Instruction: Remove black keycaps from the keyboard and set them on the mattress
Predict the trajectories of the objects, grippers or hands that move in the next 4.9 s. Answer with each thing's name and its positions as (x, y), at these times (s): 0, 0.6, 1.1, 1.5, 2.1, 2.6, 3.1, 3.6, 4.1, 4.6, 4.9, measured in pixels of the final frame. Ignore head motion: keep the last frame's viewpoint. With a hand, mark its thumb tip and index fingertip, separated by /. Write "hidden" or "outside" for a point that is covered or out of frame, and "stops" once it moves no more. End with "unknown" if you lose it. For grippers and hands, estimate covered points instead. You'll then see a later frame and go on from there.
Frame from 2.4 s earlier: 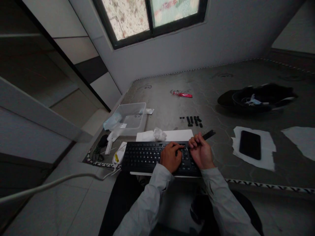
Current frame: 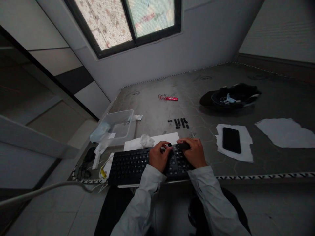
black prying tool: (183, 146) (197, 137) (200, 135) (197, 135) (196, 135) (196, 136) stops
black keycap: (170, 144) (169, 121) (171, 121) stops
left hand: (170, 147)/(169, 144) (168, 125)/(168, 123) (170, 124)/(170, 121) (171, 123)/(171, 121) (171, 123)/(171, 121) (171, 123)/(171, 121) (171, 118)/(171, 118) stops
right hand: (181, 145)/(177, 143) (193, 136)/(193, 137) (196, 133)/(196, 137) (192, 133)/(192, 137) stops

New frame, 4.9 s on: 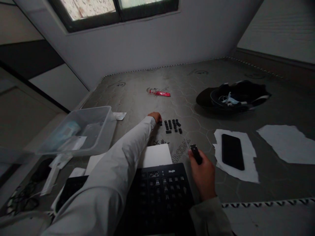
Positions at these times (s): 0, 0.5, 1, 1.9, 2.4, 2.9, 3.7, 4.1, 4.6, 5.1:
black prying tool: (196, 155) (199, 153) (213, 155) (184, 186) (178, 186) (164, 199) (159, 211) (163, 200) (169, 198) (183, 186)
black keycap: hidden hidden hidden hidden hidden hidden hidden (144, 196) (152, 194) (155, 166)
left hand: (161, 122)/(161, 120) (158, 118)/(159, 117) (174, 114)/(172, 112) (158, 204)/(157, 192) (157, 203)/(157, 193) (152, 199)/(156, 192) (137, 194)/(143, 186) (141, 195)/(144, 186) (148, 196)/(149, 187) (156, 169)/(156, 163)
right hand: (190, 151)/(189, 154) (192, 149)/(191, 154) (206, 153)/(201, 156) (177, 174)/(174, 193) (170, 178)/(170, 194) (146, 198)/(155, 204) (146, 200)/(148, 202) (153, 193)/(147, 184) (161, 192)/(152, 183) (173, 179)/(167, 169)

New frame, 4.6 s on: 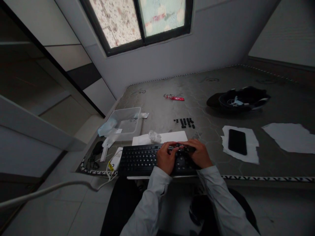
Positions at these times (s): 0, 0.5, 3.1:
black prying tool: (188, 149) (196, 146) (201, 137)
black keycap: (179, 147) (179, 136) hidden
left hand: (177, 147)/(177, 144) (180, 138)/(179, 135) unknown
right hand: (183, 147)/(178, 143) (190, 143)/(186, 138) (195, 134)/(194, 136)

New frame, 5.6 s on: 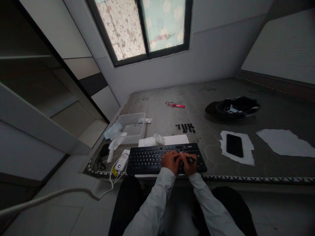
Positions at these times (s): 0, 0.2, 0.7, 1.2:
black prying tool: (190, 160) (192, 157) (191, 150) (197, 150)
left hand: (180, 157)/(182, 157) (175, 153)/(178, 152) (180, 148)/(181, 146) (187, 150)/(187, 146)
right hand: (179, 154)/(182, 161) (182, 151)/(183, 157) (183, 150)/(182, 151) (189, 148)/(189, 152)

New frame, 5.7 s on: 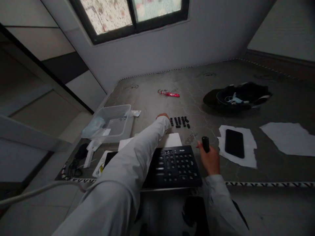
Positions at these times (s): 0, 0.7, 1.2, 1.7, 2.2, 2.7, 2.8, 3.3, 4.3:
black prying tool: (206, 145) (214, 157) (185, 148) (183, 149) (179, 147) (173, 154) (172, 156) (170, 163) (194, 153)
left hand: (172, 120)/(169, 119) (162, 154)/(164, 152) (163, 160)/(165, 157) (162, 160)/(166, 157) (162, 160)/(165, 157) (161, 160)/(165, 158) (162, 160)/(164, 158) (162, 160)/(165, 158) (165, 162)/(167, 158)
right hand: (198, 142)/(197, 147) (200, 149)/(195, 157) (174, 142)/(177, 151) (172, 143)/(176, 154) (168, 143)/(172, 151) unknown

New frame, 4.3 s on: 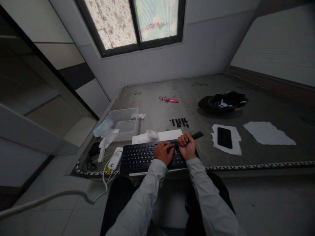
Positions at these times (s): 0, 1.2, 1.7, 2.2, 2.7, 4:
black prying tool: (195, 136) (193, 135) (183, 136) (177, 139) (176, 140) (196, 137)
right hand: (187, 131)/(187, 142) (189, 129)/(187, 141) (176, 136)/(177, 139) (172, 143)/(172, 143) (173, 142)/(174, 146) (191, 135)/(188, 138)

